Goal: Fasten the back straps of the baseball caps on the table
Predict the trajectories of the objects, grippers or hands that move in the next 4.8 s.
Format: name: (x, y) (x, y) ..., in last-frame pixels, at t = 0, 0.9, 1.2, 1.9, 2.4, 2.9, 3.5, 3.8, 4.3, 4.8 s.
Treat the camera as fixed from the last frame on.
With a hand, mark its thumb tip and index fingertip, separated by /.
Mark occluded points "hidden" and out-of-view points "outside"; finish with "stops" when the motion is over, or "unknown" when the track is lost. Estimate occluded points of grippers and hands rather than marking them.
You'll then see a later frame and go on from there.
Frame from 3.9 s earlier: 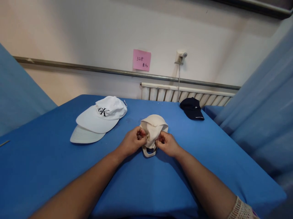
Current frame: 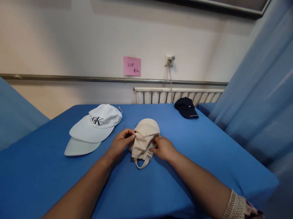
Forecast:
beige baseball cap: (145, 138) (144, 143) (143, 143) (144, 142) (143, 142) (144, 141) (150, 145) stops
left hand: (137, 135)/(134, 137) (132, 133)/(133, 135) (128, 130)/(129, 132) (130, 134)/(128, 137) (128, 146)/(126, 147) (126, 140)/(125, 140) (129, 126)/(129, 127) (126, 142)/(126, 143) (131, 155)/(133, 155) (127, 155)/(127, 156)
right hand: (151, 149)/(152, 145) (155, 151)/(158, 149) (163, 131)/(163, 132) (157, 137)/(157, 137) (159, 137)/(159, 137) (161, 141)/(162, 143) (162, 133)/(162, 135) (163, 136)/(164, 137) stops

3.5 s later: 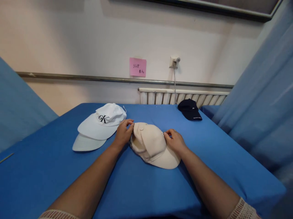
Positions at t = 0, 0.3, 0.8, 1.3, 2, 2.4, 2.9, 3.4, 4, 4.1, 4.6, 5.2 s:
beige baseball cap: (154, 144) (153, 145) (153, 144) (152, 144) (149, 134) (148, 134) (146, 133) (147, 129) (207, 127) (211, 129) (209, 129) (212, 130)
left hand: (133, 124)/(134, 125) (130, 140)/(130, 141) (135, 152)/(137, 152) (131, 152)/(132, 153) (126, 128)/(124, 130) (133, 126)/(131, 130) (130, 125)/(127, 126) (128, 125)/(126, 126) (136, 129)/(133, 128) (137, 129)/(134, 128) (138, 130)/(136, 130) (137, 131)/(136, 131)
right hand: (165, 133)/(165, 135) (166, 135)/(167, 136) (167, 136)/(167, 137) (167, 135)/(167, 137) (165, 143)/(168, 143) (165, 143)/(167, 144) (163, 144)/(166, 142) (162, 140)/(164, 141) (223, 145)/(227, 146) (228, 146)/(233, 147) (226, 146)/(231, 147) (194, 143)/(195, 139)

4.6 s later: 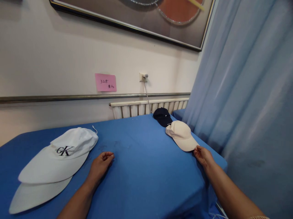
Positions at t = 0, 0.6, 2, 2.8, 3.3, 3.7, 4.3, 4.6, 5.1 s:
white CK baseball cap: (65, 152) (65, 152) (111, 143) (135, 153) (127, 144) stops
left hand: (116, 155)/(113, 155) (115, 157)/(114, 156) (99, 154)/(96, 154) (117, 153)/(123, 153) (119, 150)/(114, 141) (114, 152)/(110, 146) (129, 184)/(129, 176) (130, 177)/(130, 178) (130, 169)/(131, 172)
right hand: (195, 146)/(198, 146) (171, 153)/(172, 148) unknown

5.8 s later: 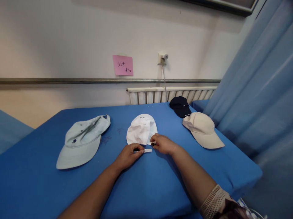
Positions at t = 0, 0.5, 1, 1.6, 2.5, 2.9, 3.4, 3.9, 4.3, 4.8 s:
left hand: (144, 151)/(144, 153) (144, 151)/(144, 153) (144, 151)/(144, 153) (141, 147)/(140, 150) (142, 147)/(141, 150) (142, 148)/(141, 152) (143, 149)/(143, 150) (143, 148)/(143, 148) (143, 148)/(144, 148) (144, 150)/(146, 146)
right hand: (154, 147)/(151, 144) (155, 148)/(152, 145) (155, 148)/(151, 145) (156, 148)/(150, 148) (149, 142)/(150, 142) (149, 143)/(149, 142) (149, 143)/(150, 142) (147, 148)/(147, 144) (146, 146)/(148, 145) (146, 145)/(148, 146)

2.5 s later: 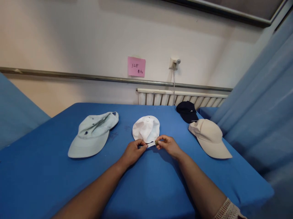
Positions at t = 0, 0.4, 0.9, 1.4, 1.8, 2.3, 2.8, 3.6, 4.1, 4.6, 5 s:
left hand: (148, 146)/(146, 149) (149, 147)/(147, 151) (149, 148)/(149, 149) (149, 147)/(149, 147) (149, 147)/(150, 147) (150, 149)/(153, 145) (151, 148)/(152, 147) (148, 143)/(147, 140) (149, 144)/(148, 142) stops
right hand: (156, 142)/(156, 142) (155, 143)/(156, 142) (156, 143)/(156, 142) (154, 147)/(153, 144) (153, 145)/(154, 144) (152, 145)/(154, 146) (152, 144)/(154, 145) (153, 141)/(151, 145) (152, 147)/(152, 140) (151, 146)/(152, 141) (152, 142)/(153, 142)

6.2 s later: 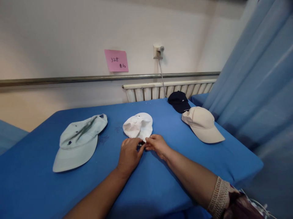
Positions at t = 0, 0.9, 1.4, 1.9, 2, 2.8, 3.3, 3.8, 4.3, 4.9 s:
left hand: (144, 145)/(143, 143) (144, 145)/(144, 144) (144, 144)/(143, 141) (146, 144)/(145, 140) (145, 143)/(144, 139) (143, 142)/(143, 142) (145, 142)/(142, 141) (146, 143)/(144, 144) (146, 143)/(141, 140) (136, 137)/(133, 134)
right hand: (143, 138)/(148, 141) (142, 140)/(147, 142) (144, 138)/(148, 140) (143, 138)/(146, 139) (143, 138)/(147, 139) (144, 143)/(146, 141) (145, 140)/(148, 140) (143, 141)/(148, 141) (144, 146)/(148, 141) (147, 138)/(148, 135)

